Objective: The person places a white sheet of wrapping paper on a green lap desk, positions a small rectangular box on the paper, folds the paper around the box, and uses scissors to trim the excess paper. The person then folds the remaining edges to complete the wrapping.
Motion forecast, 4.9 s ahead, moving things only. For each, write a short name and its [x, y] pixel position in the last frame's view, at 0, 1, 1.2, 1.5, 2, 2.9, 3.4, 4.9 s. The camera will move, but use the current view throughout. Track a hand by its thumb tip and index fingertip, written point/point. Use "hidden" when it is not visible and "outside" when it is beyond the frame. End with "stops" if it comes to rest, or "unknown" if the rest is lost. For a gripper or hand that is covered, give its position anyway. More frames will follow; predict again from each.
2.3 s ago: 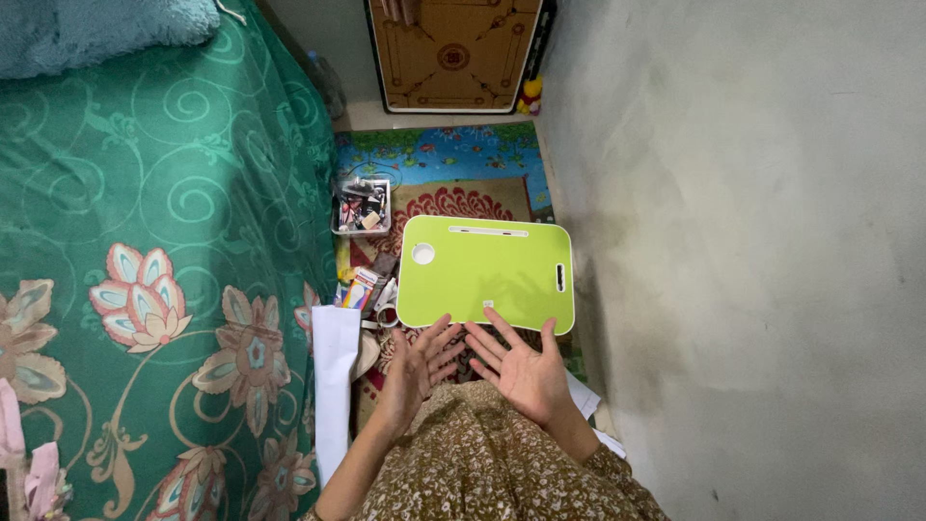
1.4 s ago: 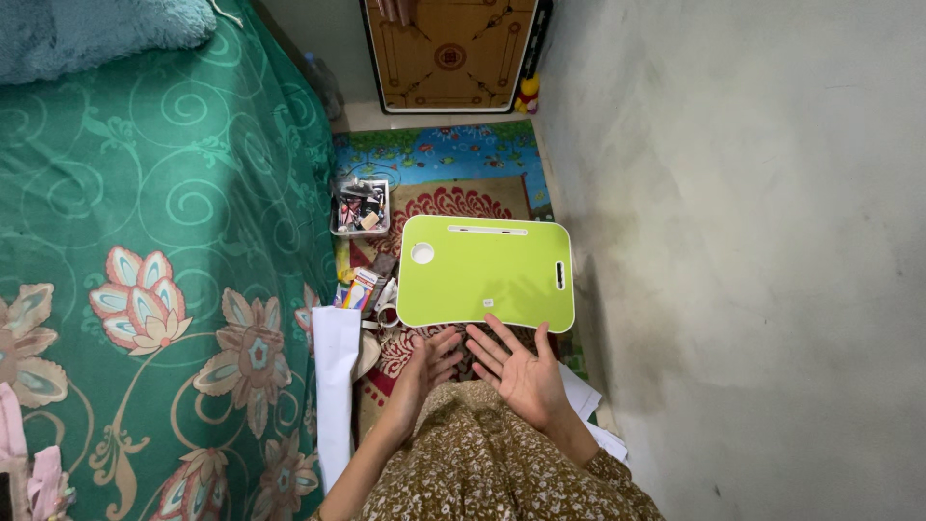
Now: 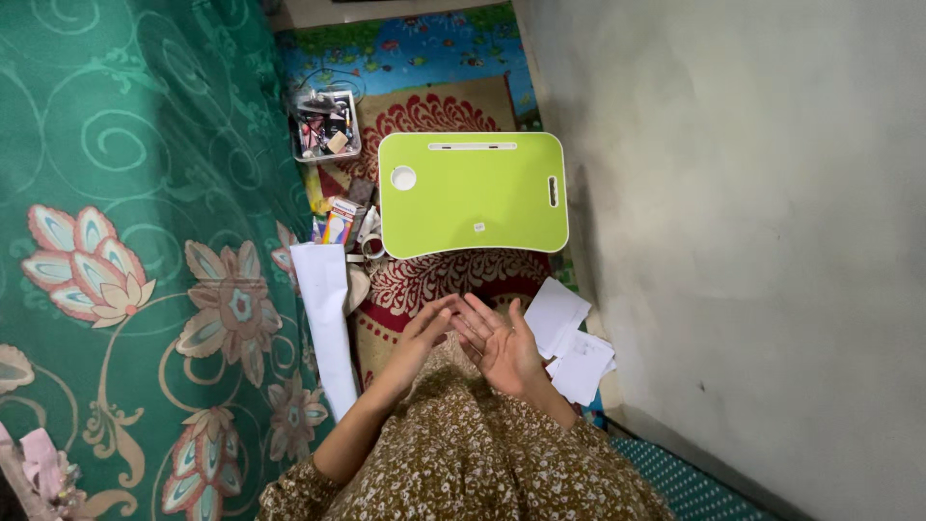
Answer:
left hand: [444, 313]/[456, 298] [485, 244]/[486, 233] [462, 237]/[469, 231] [465, 218]/[464, 214] [468, 222]/[457, 206] [449, 196]/[445, 183] [447, 208]/[447, 190] [333, 303]/[303, 288]
right hand: [519, 299]/[469, 297] [499, 224]/[477, 226] [480, 227]/[462, 231] [475, 226]/[467, 230] [475, 221]/[460, 217] [446, 202]/[441, 200] [450, 216]/[448, 211] [388, 275]/[379, 259]

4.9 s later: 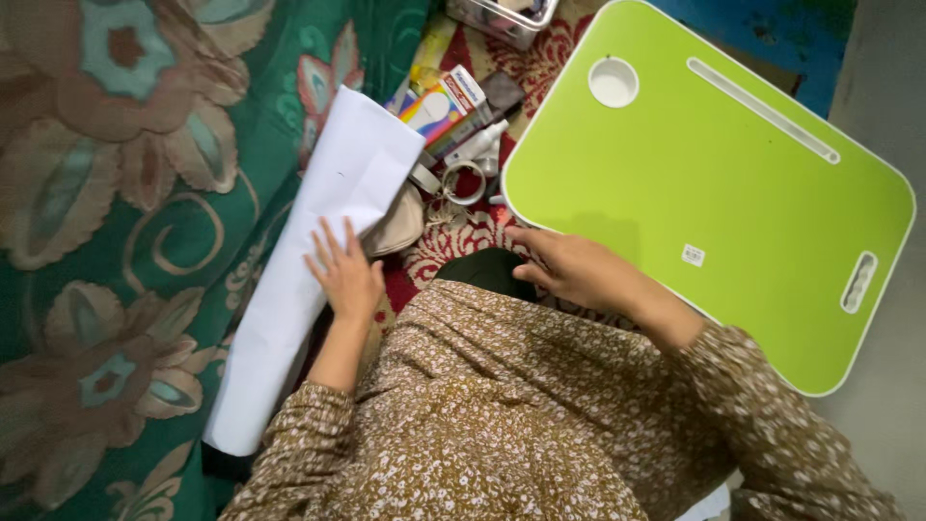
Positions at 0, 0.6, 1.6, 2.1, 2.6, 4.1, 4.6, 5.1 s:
large white paper sheet: [304, 268] [325, 274] [468, 104] [607, 101] [677, 121] [669, 152] [682, 149] [699, 143]
left hand: [381, 264]/[343, 218] [353, 277]/[298, 229] outside [649, 125]/[612, 33] [688, 221]/[723, 160] [599, 187]/[598, 137] [609, 196]/[601, 133] [585, 213]/[594, 230]
right hand: [517, 274]/[509, 231] [457, 301]/[455, 269] [543, 169]/[531, 158] [705, 134]/[688, 129] [771, 152]/[758, 155] [778, 254]/[794, 237] [781, 250]/[808, 229] [727, 209]/[771, 182]

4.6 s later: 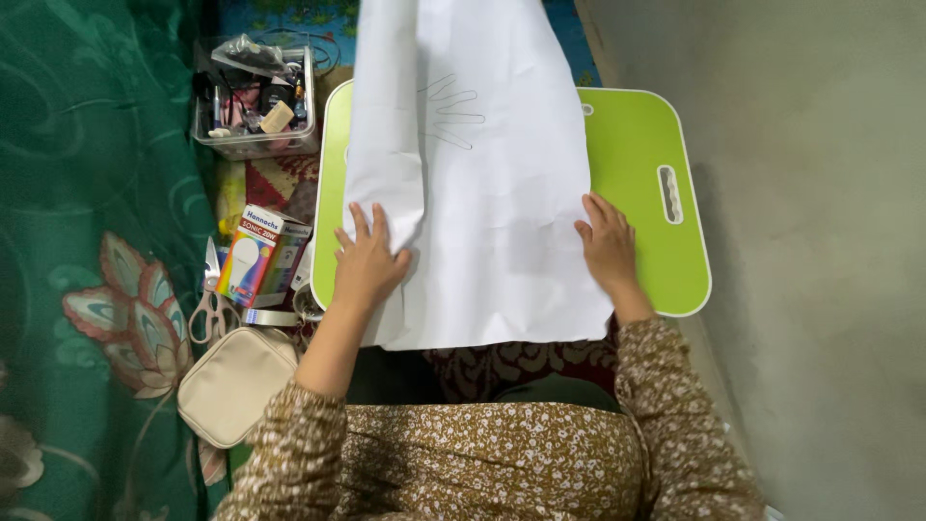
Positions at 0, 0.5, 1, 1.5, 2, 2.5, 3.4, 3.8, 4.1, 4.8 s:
large white paper sheet: [475, 171] [481, 162] [487, 177] [517, 229] [496, 213] [517, 207] [504, 207] [504, 209] [500, 207] [512, 209]
left hand: [409, 254]/[374, 204] [389, 283]/[417, 287] [503, 302]/[506, 274] [449, 255]/[432, 253] [483, 310]/[483, 257] [484, 336]/[494, 281] [482, 167]/[467, 124] [435, 130]/[407, 95] [432, 134]/[403, 98] [426, 137]/[403, 102]
right hand: [576, 224]/[587, 197] [507, 219]/[529, 179] [530, 279]/[498, 256] [591, 328]/[586, 293] [512, 243]/[538, 202] [487, 163]/[508, 142] [481, 142]/[514, 118] [477, 142]/[507, 106] [478, 139]/[505, 100] [537, 177]/[571, 143]

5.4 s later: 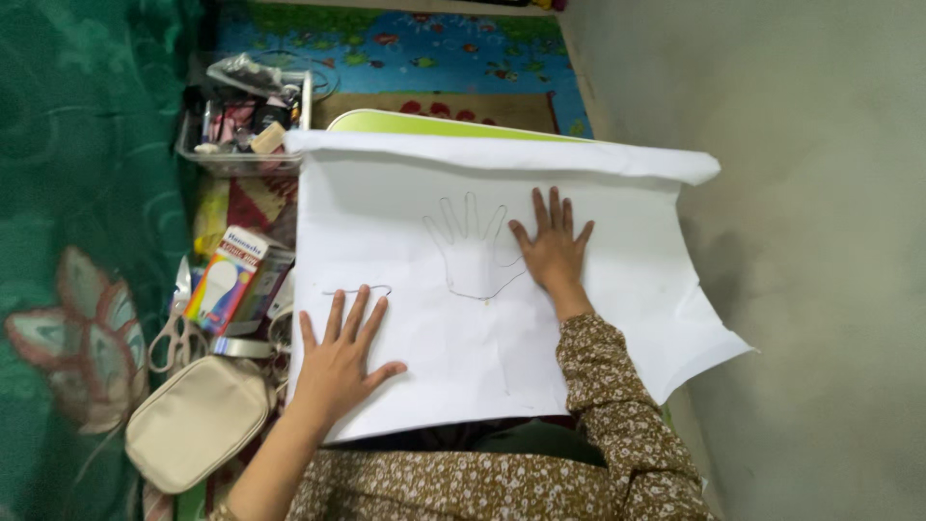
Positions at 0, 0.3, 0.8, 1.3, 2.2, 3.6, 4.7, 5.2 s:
large white paper sheet: [499, 282] [493, 278] [490, 272] [477, 288] [479, 275] [495, 255] [487, 274] [487, 274]
colorful light bulb box: [237, 282] [237, 282] [237, 282] [237, 282] [227, 268] [408, 264] [417, 268] [449, 262]
left hand: [406, 367]/[382, 298] [390, 352]/[368, 290] [392, 310]/[361, 260] [337, 308]/[316, 275] [251, 308]/[182, 278] [402, 319]/[367, 247] [412, 344]/[368, 273] [432, 351]/[398, 277]
right hand: [512, 223]/[537, 190] [518, 224]/[542, 193] [428, 287]/[445, 242] [427, 293]/[444, 248] [429, 284]/[445, 242] [477, 241]/[482, 201] [429, 226]/[448, 195] [409, 261]/[456, 194]

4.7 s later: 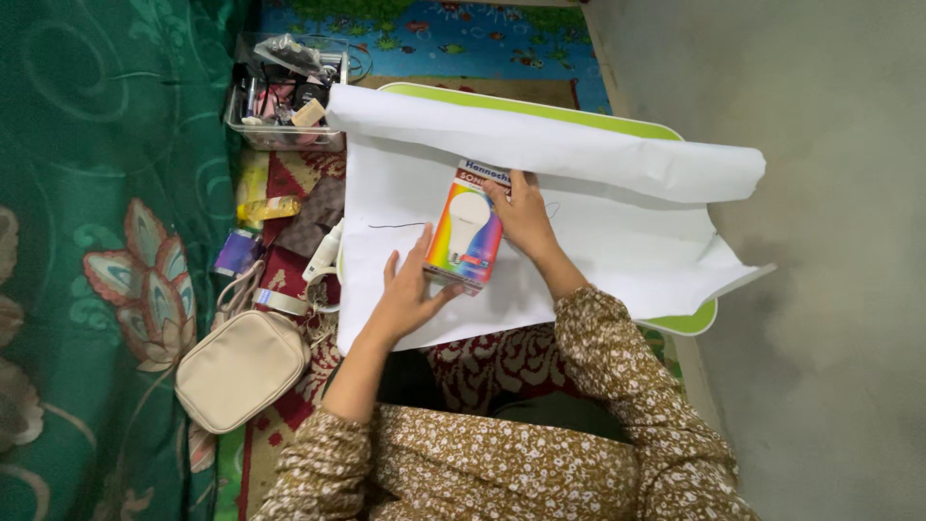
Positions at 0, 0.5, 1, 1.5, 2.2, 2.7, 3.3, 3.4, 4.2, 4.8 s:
large white paper sheet: [535, 224] [535, 224] [543, 229] [533, 217] [536, 204] [536, 204] [558, 201] [558, 199] [555, 203] [550, 206]
colorful light bulb box: [470, 224] [500, 222] [492, 230] [474, 218] [473, 198] [499, 190] stops
left hand: [465, 294]/[425, 227] [479, 305]/[451, 234] [482, 311]/[447, 232] [463, 293]/[435, 228] [445, 282]/[411, 220] [476, 269]/[449, 204] [475, 269]/[442, 205] [471, 270]/[438, 207] [475, 270]/[443, 211] [489, 267]/[458, 210]
right hand: [484, 185]/[501, 157] [463, 218]/[508, 158] [474, 192]/[518, 122] [466, 160]/[499, 107] [445, 187]/[472, 144] [539, 191]/[545, 166] [512, 224]/[513, 182] [507, 222]/[508, 181] [509, 223]/[511, 183] [517, 242]/[529, 186]

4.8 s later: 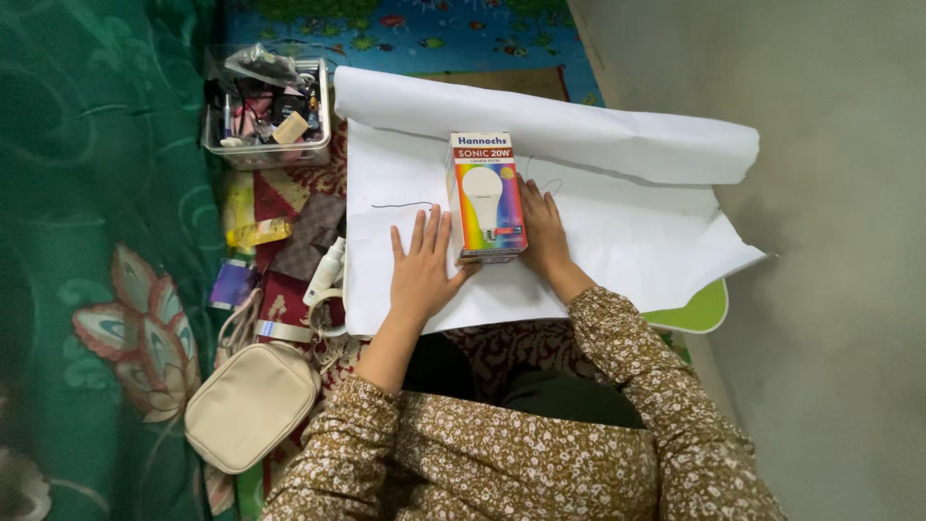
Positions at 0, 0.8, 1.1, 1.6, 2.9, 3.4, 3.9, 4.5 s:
left hand: [479, 268]/[443, 213] [474, 270]/[442, 212] [471, 269]/[438, 213] [471, 269]/[437, 213] [468, 268]/[436, 212] [469, 267]/[435, 213] [389, 240]/[391, 214] [402, 246]/[416, 224]
right hand: [507, 241]/[514, 184] [515, 242]/[519, 198] [516, 242]/[512, 203] [510, 248]/[511, 202] [463, 254]/[528, 213] [494, 247]/[564, 198] [534, 258]/[553, 181] [538, 259]/[551, 182]

